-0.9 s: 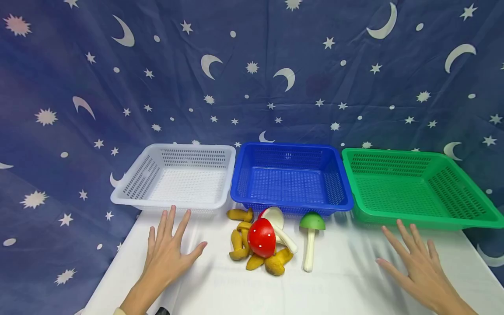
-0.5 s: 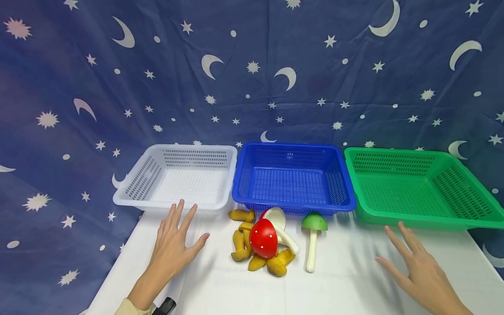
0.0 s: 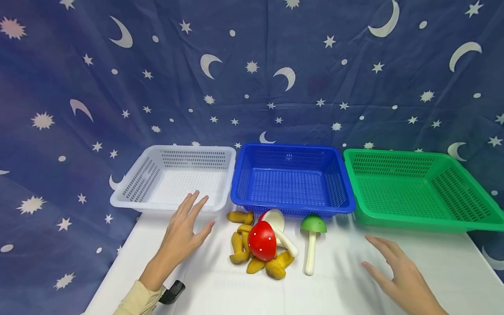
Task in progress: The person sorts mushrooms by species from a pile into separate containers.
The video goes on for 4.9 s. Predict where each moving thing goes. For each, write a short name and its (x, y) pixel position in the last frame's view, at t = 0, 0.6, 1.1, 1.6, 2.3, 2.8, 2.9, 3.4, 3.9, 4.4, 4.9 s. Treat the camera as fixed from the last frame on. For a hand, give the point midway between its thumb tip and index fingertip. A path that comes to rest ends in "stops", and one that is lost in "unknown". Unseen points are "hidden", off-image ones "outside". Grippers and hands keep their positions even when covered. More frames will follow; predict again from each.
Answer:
green-capped mushroom with white stem: (313, 239) (313, 239) (313, 239) (309, 238) (322, 238) (332, 238) (335, 236) (349, 222) (362, 205) (369, 186) (370, 180)
left hand: (210, 210) (226, 203) (236, 200) stops
right hand: (362, 249) (334, 251) (312, 254) (301, 252) (318, 257) (331, 260) (334, 258) (349, 245) (363, 228) (370, 206) (371, 195)

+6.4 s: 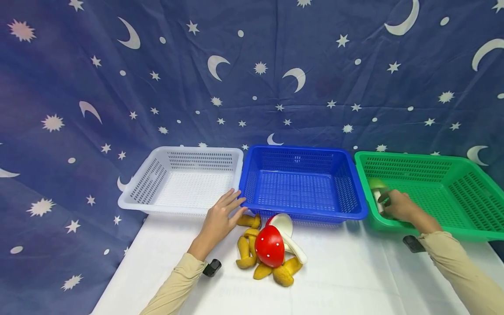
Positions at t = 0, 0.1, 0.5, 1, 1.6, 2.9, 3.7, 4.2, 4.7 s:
red spotted mushroom with white stem: (286, 234) (286, 234) (286, 234) (286, 234) (286, 234) (285, 233) (293, 234) (302, 236) (315, 242)

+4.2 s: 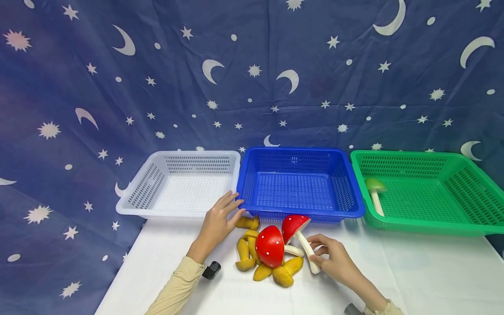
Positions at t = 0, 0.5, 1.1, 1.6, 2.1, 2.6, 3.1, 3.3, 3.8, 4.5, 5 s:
red spotted mushroom with white stem: (300, 236) (313, 242) (321, 238) (327, 226) (330, 207) (329, 190) (326, 181) (326, 178) (326, 176) (324, 180) (314, 186)
right hand: (307, 250) (318, 255) (328, 254) (334, 241) (337, 222) (336, 205) (333, 194) (331, 189) (328, 185) (325, 187) (322, 196)

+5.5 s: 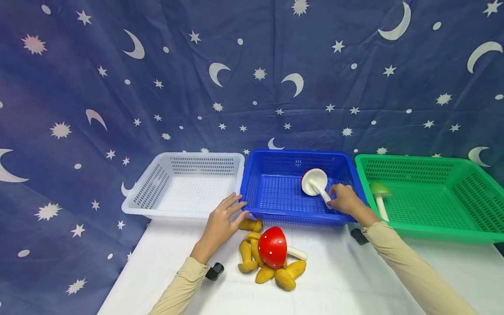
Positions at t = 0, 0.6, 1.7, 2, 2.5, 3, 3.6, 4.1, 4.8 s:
red spotted mushroom with white stem: (279, 249) (279, 249) (279, 249) (279, 249) (279, 249) (278, 247) (278, 244) (280, 235) (283, 214)
right hand: (328, 200) (329, 198) (314, 235) (305, 241) (294, 246) (290, 251) (291, 248) (292, 239) (294, 223)

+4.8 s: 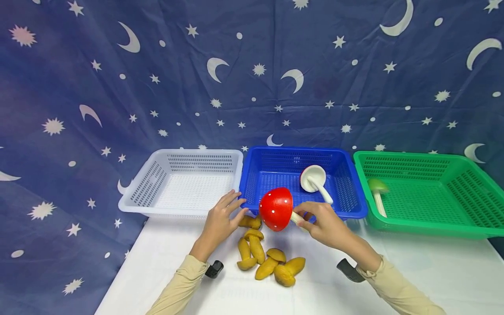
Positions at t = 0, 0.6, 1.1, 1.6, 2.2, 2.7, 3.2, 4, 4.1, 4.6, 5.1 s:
red spotted mushroom with white stem: (283, 212) (282, 191) (281, 182) (280, 179) (284, 179) (286, 183) (284, 188) (288, 189) stops
right hand: (294, 221) (293, 202) (290, 195) (289, 192) (292, 192) (293, 195) (294, 200) (301, 201) (302, 201) (302, 203) (311, 207)

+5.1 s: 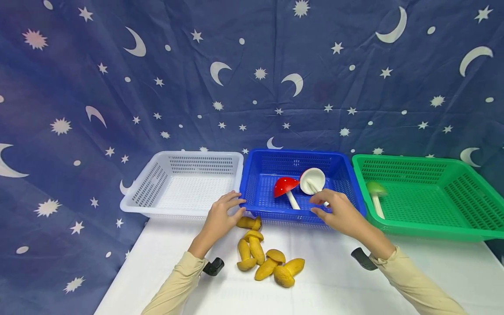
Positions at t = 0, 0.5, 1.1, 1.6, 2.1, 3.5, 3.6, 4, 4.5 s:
yellow-brown mushroom: (288, 272) (288, 272) (288, 272) (288, 272) (291, 271) (285, 259) (281, 254) (265, 238) (253, 224)
left hand: (244, 206) (249, 217) (267, 249) (283, 272) (293, 280) (282, 267) (278, 263) (263, 246) (251, 230)
right hand: (310, 207) (336, 203) (347, 202) stops

